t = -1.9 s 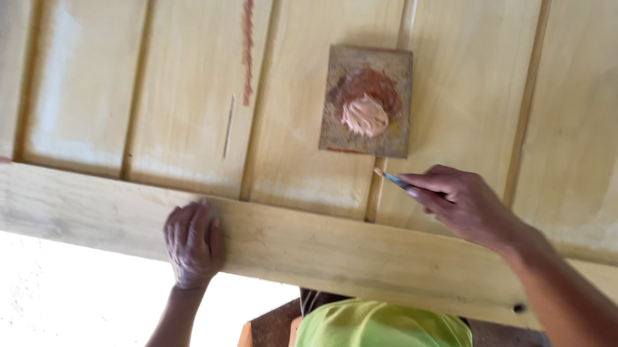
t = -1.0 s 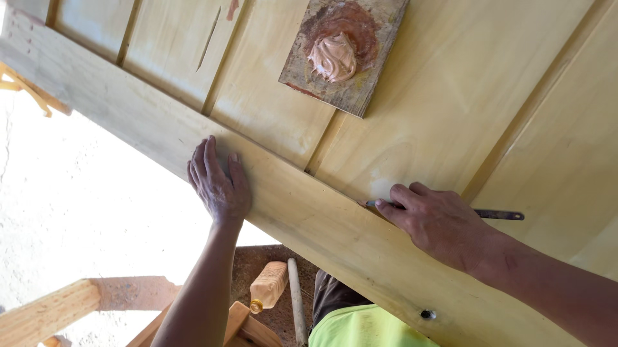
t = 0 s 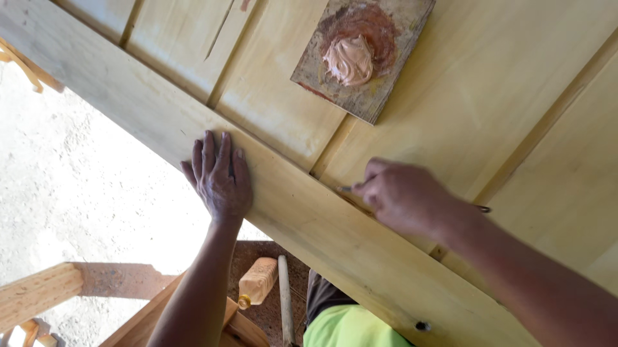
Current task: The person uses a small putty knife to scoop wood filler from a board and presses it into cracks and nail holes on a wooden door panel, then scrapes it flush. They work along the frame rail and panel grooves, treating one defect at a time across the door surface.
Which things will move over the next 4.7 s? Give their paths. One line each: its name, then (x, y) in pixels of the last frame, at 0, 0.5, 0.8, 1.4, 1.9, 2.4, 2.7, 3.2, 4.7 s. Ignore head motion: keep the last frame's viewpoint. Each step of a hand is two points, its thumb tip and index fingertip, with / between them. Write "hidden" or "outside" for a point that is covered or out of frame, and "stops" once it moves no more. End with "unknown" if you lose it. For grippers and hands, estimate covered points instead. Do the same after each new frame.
small metal putty knife: (415, 199) (409, 198) (401, 203) (406, 201) (379, 206) (428, 215) (452, 231) (464, 249) (405, 207)
right hand: (377, 208)/(370, 205) (373, 207)/(360, 204) (365, 204)/(351, 193) (361, 197)/(350, 192) (353, 201)/(343, 193) (402, 215)/(388, 202) (406, 236)/(389, 229) (433, 250)/(404, 234) (375, 211)/(359, 203)

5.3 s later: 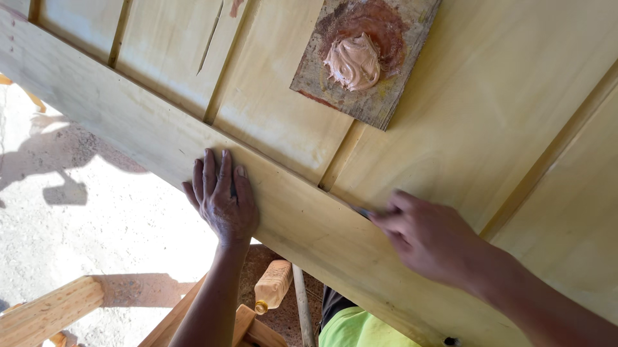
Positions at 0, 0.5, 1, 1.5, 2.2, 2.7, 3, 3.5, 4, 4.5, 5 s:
small metal putty knife: (420, 231) (391, 216) (493, 252) (419, 171) (337, 182) (357, 198) (365, 208) (364, 207) (383, 220) (386, 219) (390, 212)
left hand: (238, 170)/(225, 153) (238, 171)/(224, 153) (240, 172)/(225, 152) (244, 187)/(241, 161) (302, 197)/(313, 185) (372, 217)/(390, 216) (380, 235)/(397, 242) (383, 240)/(403, 248) (399, 241)/(416, 250) (401, 247)/(426, 255) (395, 242)/(418, 240)
right hand: (398, 236)/(377, 220) (366, 214)/(349, 201) (476, 257)/(452, 232) (385, 142)/(383, 121) (331, 186)/(332, 159) (490, 319)/(558, 340) (476, 311)/(530, 325) (483, 319)/(536, 331) (484, 322)/(539, 334) (486, 323)/(538, 333) (487, 323)/(532, 329)

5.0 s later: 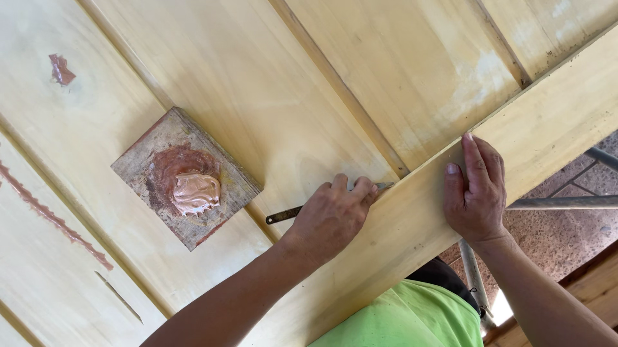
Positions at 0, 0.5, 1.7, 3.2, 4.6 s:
small metal putty knife: (330, 202) (320, 215) (331, 215) (316, 232) (415, 113)
left hand: (356, 210)/(363, 189) (356, 207)/(373, 199) (362, 218)/(376, 200) (318, 245)/(319, 222) (240, 289)/(215, 286)
right hand: (453, 166)/(466, 136) (457, 166)/(471, 134) (459, 166)/(470, 135) (388, 244)/(382, 217) (406, 125)/(386, 125)

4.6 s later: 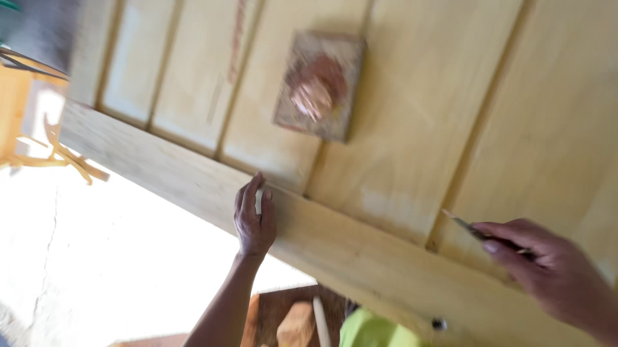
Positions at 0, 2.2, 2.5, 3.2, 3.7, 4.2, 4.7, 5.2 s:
small metal putty knife: (502, 243) outside (605, 246) (600, 289) (571, 277) (564, 254) (588, 266) (546, 254)
right hand: (485, 241)/(472, 223) outside/(614, 151) (583, 251)/(558, 232) (541, 291)/(513, 283) (532, 286)/(502, 277) (524, 272)/(497, 266) (504, 273)/(477, 267) (481, 261)/(457, 256)

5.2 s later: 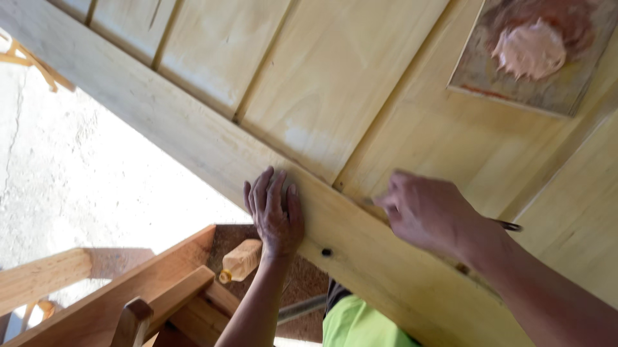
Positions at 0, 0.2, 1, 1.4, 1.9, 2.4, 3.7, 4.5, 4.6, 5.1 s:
small metal putty knife: (444, 214) (440, 217) (503, 277) (490, 268) (494, 261) (496, 280) (417, 225) (422, 234) (465, 259) (535, 165)
left hand: (290, 189)/(281, 173) (289, 189)/(281, 173) (287, 191)/(281, 175) (286, 190)/(281, 174) (287, 189)/(282, 174) (286, 190)/(281, 176) (296, 190)/(291, 176) (299, 193)/(293, 178) (299, 192)/(293, 178) (352, 177)/(356, 160)
right hand: (389, 211)/(373, 206) (387, 209)/(373, 208) (460, 272)/(436, 251) (458, 270)/(423, 253) (453, 269)/(426, 262) (449, 273)/(419, 258) (382, 215)/(362, 203) (390, 227)/(367, 219) (427, 255)/(401, 240) (512, 158)/(512, 135)

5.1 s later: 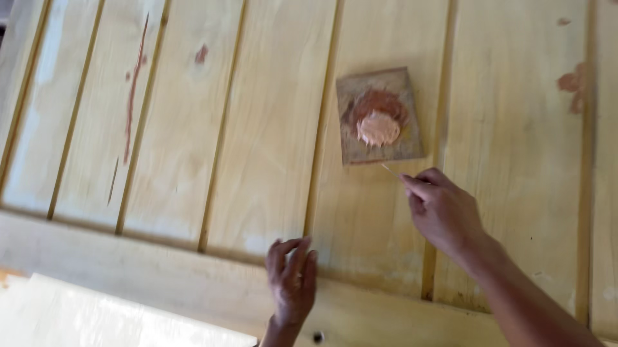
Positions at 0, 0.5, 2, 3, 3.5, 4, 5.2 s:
small metal putty knife: (425, 193) (429, 195) (326, 265) (352, 263) (318, 158) (332, 244) (357, 278)
left hand: (311, 254)/(307, 240) (343, 206)/(344, 192) (348, 291)/(365, 294) (370, 274)/(389, 272) (350, 163)/(362, 152) (360, 256)/(377, 254) (381, 302)/(396, 303)
right hand: (409, 193)/(401, 179) (400, 177)/(393, 164) (460, 346)/(499, 335) stops

